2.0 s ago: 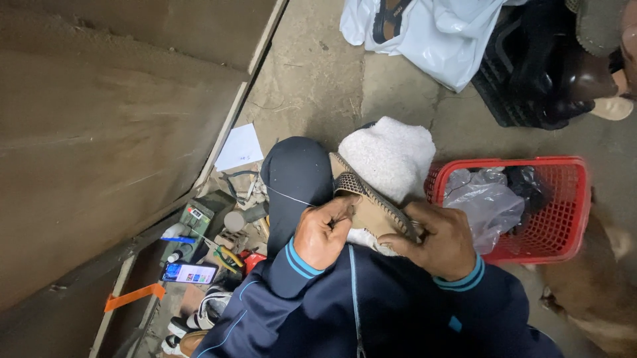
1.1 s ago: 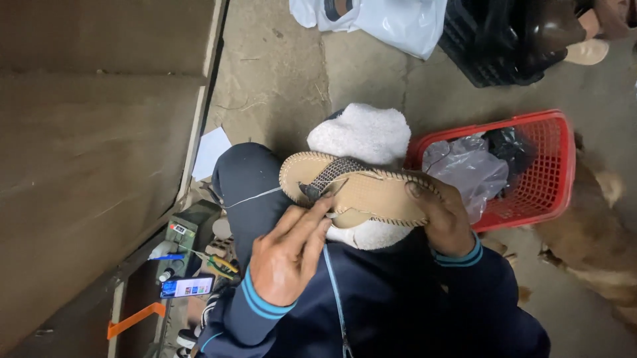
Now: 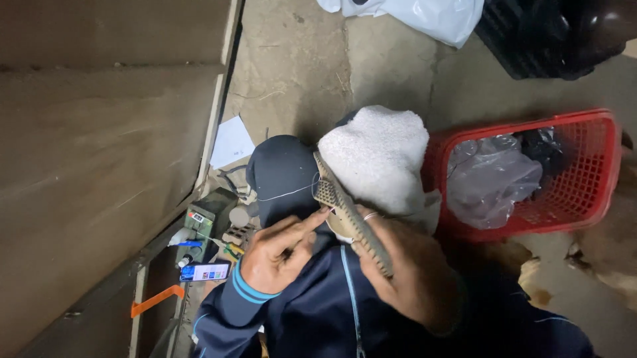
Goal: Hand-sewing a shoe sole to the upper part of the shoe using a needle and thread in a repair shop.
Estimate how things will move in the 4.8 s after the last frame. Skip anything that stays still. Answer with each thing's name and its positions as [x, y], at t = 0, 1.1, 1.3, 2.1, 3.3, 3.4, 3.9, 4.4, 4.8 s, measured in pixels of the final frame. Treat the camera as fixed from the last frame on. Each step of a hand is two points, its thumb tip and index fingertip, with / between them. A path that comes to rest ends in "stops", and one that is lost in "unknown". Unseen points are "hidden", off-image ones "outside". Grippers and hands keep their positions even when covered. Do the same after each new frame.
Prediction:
tan flip-flop sandal with patterned strap: [348, 212] [341, 209] [344, 207] [343, 207] [348, 213] [347, 213] [347, 215] [313, 235] [334, 232]
left hand: [309, 236]/[324, 211] [311, 225]/[328, 203] [313, 218]/[335, 201] [313, 213]/[330, 199] [315, 218]/[337, 199] [316, 219]/[337, 201] [321, 219]/[338, 203] [284, 237]/[294, 218] [294, 236]/[308, 211]
right hand: [359, 251]/[360, 212] [360, 237]/[354, 216] [365, 233]/[357, 212] [362, 232]/[355, 213] [363, 233]/[362, 212] [359, 232]/[361, 211] [364, 233]/[363, 213] [374, 272]/[374, 223] [337, 266]/[346, 222]

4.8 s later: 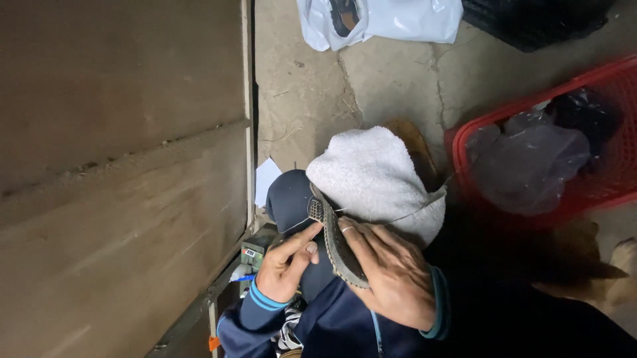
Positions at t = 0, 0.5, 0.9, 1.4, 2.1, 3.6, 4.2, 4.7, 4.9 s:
tan flip-flop sandal with patterned strap: [333, 236] [343, 220] [344, 219] [346, 218] [345, 220] [318, 233] stops
white sewing thread: [297, 225] hidden hidden hidden hidden [311, 216] [305, 242] [294, 229] [298, 231]
left hand: [309, 248]/[319, 224] [311, 231]/[327, 212] [316, 230]/[329, 214] [317, 225]/[332, 205] [322, 222]/[336, 210] [297, 226]/[306, 213] [292, 222]/[306, 217] [300, 223]/[306, 229] [299, 224]/[307, 229]
right hand: [343, 267]/[340, 224] [365, 229]/[350, 211] [365, 225]/[352, 206] [366, 225]/[354, 207] [365, 232]/[354, 209] [334, 212]/[341, 216] [333, 227]/[335, 226] [330, 210]/[315, 204] [328, 217]/[316, 213]

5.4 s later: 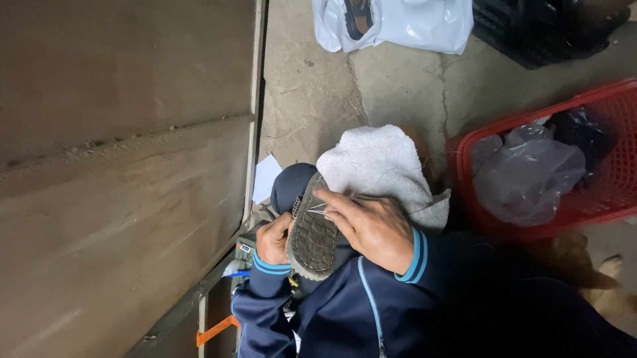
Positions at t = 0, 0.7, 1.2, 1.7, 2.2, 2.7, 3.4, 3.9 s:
tan flip-flop sandal with patterned strap: [314, 228] [324, 227] [331, 219] [341, 207] [338, 209] [352, 206] [390, 196] [372, 204]
wooden-handled sewing awl: hidden [304, 221] [306, 234] [312, 238] [316, 231] [274, 284] [366, 272] [340, 255]
white sewing thread: [317, 209] [309, 217] [291, 224] [269, 240] [284, 228] [283, 232] [300, 220] [305, 216]
left hand: [293, 217]/[292, 240] [300, 230]/[311, 211] [314, 239]/[310, 234] [325, 241]/[322, 247] [313, 236]/[312, 245] [278, 290]/[272, 283] [368, 262]/[377, 250] [338, 248]/[358, 235]
right hand: [333, 214]/[318, 192] [313, 292]/[313, 212] [355, 222]/[348, 209] [349, 209]/[350, 197] [345, 210]/[345, 202] [363, 203]/[352, 188] [432, 187]/[421, 157] [401, 204]/[396, 171]

